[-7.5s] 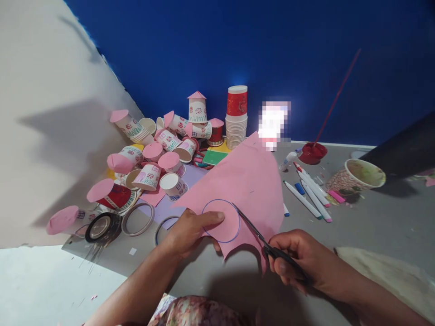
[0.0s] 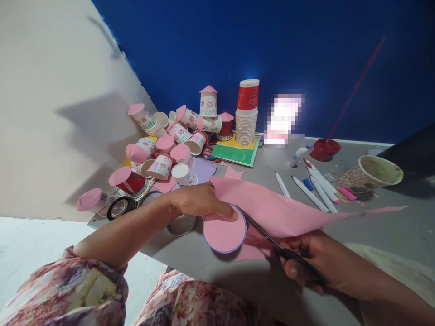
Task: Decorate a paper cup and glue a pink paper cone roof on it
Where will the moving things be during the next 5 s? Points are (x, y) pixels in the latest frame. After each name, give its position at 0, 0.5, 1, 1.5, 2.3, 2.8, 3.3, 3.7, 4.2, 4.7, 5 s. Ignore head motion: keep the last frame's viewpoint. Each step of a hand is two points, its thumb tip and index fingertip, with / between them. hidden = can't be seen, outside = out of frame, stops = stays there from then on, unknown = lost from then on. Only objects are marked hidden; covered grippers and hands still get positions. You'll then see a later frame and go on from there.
black-handled scissors: (277, 248) (278, 248) (278, 238) (279, 223) (288, 234) (319, 290) (273, 227) (271, 220) stops
pink paper sheet: (285, 216) (286, 215) (293, 205) (299, 196) (322, 202) (273, 239) (245, 227) (236, 223) stops
pink paper circle with blue outline: (225, 229) (225, 228) (237, 210) (248, 193) (238, 183) (219, 192) (233, 187) (238, 186) (237, 187) stops
right hand: (271, 267)/(290, 275) (275, 269)/(287, 267) (273, 253)/(286, 260) (286, 226)/(277, 245) (293, 250)/(277, 256) unknown

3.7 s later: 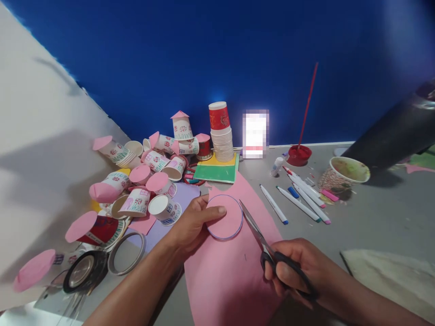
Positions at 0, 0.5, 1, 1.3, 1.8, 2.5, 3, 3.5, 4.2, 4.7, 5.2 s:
black-handled scissors: (268, 250) (267, 252) (267, 255) (268, 255) (269, 255) (269, 258) (269, 260) (269, 259) (269, 260) (270, 261) (272, 262)
pink paper sheet: (230, 267) (230, 267) (231, 267) (230, 267) (231, 269) (229, 274) (228, 278) (229, 277) (229, 280) (229, 283) (229, 285)
pink paper circle with blue outline: (224, 216) (224, 218) (224, 220) (222, 221) (224, 217) (221, 222) (221, 223) (221, 224) (221, 224) (221, 228) (220, 229)
left hand: (231, 214)/(228, 207) (229, 213)/(227, 202) (229, 216)/(227, 203) (228, 218)/(226, 201) (228, 210)/(228, 202) (230, 209)/(229, 212) (231, 210)/(229, 216) (232, 210)/(228, 218) (232, 212)/(227, 218) (232, 217)/(224, 224) (230, 217)/(222, 225)
right hand: (273, 266)/(270, 286) (277, 267)/(273, 289) (269, 273)/(276, 288) (270, 275)/(279, 287) (260, 276)/(277, 285) (263, 280)/(277, 288) (263, 282)/(277, 290) (261, 280)/(279, 291) (262, 285)/(280, 293) (264, 287)/(280, 295) (267, 288)/(287, 294)

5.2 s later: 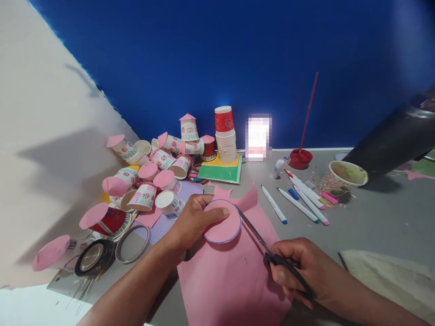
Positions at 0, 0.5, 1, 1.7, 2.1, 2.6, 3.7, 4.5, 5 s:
black-handled scissors: (270, 254) (270, 256) (271, 257) (271, 262) (271, 264) (271, 266) (270, 269) (270, 256) (269, 256)
pink paper sheet: (228, 272) (228, 274) (227, 277) (228, 282) (227, 284) (226, 287) (225, 292) (226, 279) (226, 279)
pink paper circle with blue outline: (222, 222) (222, 224) (220, 226) (220, 232) (217, 235) (217, 238) (217, 244) (220, 222) (221, 223)
left hand: (232, 211)/(224, 218) (233, 214)/(223, 222) (235, 217)/(221, 225) (236, 225)/(220, 232) (235, 228)/(219, 235) (233, 234)/(216, 235) (234, 242)/(215, 241) (232, 214)/(226, 218) (235, 218)/(228, 221)
right hand: (263, 276)/(283, 286) (264, 274)/(284, 286) (266, 277)/(287, 289) (272, 284)/(289, 293) (271, 282)/(291, 296) (273, 286)/(290, 299) (274, 290)/(292, 304) (265, 275)/(284, 285) (259, 276)/(284, 285)

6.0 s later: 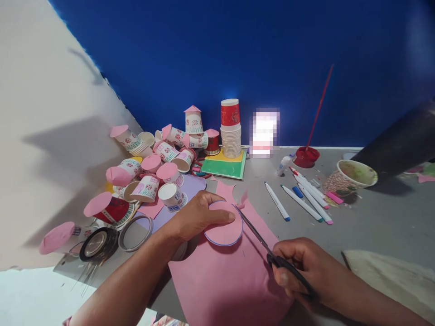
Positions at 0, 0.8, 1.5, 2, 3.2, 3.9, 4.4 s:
black-handled scissors: (272, 256) (272, 259) (273, 252) (271, 239) (270, 224) (270, 232) (266, 219)
pink paper circle with blue outline: (224, 224) (221, 227) (221, 233) (223, 202) (238, 213) (249, 208) (265, 225)
left hand: (238, 217)/(227, 223) (235, 222)/(223, 228) (237, 228)/(225, 234) (228, 192)/(221, 203) (244, 222)/(238, 215) (256, 223)/(254, 206) (265, 241)/(259, 201)
right hand: (263, 275)/(288, 285) (265, 280)/(289, 287) (265, 272)/(288, 282) (258, 248)/(277, 260) (268, 233)/(280, 230) (275, 235)/(275, 231) (268, 223)/(277, 228)

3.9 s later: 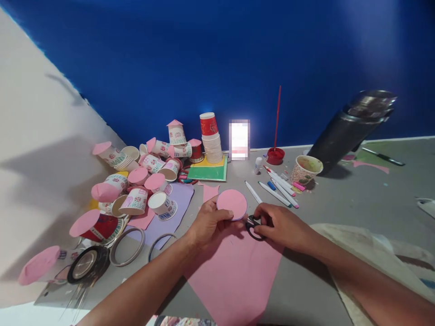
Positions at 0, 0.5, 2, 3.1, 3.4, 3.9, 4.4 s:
black-handled scissors: (252, 224) (245, 212) stops
pink paper circle with blue outline: (232, 205) (246, 217) (247, 219) (248, 223) (248, 224) (246, 229) (247, 228)
left hand: (237, 216)/(236, 203) (247, 230)/(240, 198) (245, 220)/(238, 211) (246, 221)/(244, 231) (251, 227)/(247, 234) (243, 235)/(240, 240) (242, 235)/(239, 240)
right hand: (257, 226)/(257, 222) (247, 214)/(256, 219) (249, 221)/(251, 225) (247, 225)/(252, 233) (249, 225)/(255, 235) (248, 228)/(260, 239) (251, 233)/(250, 230)

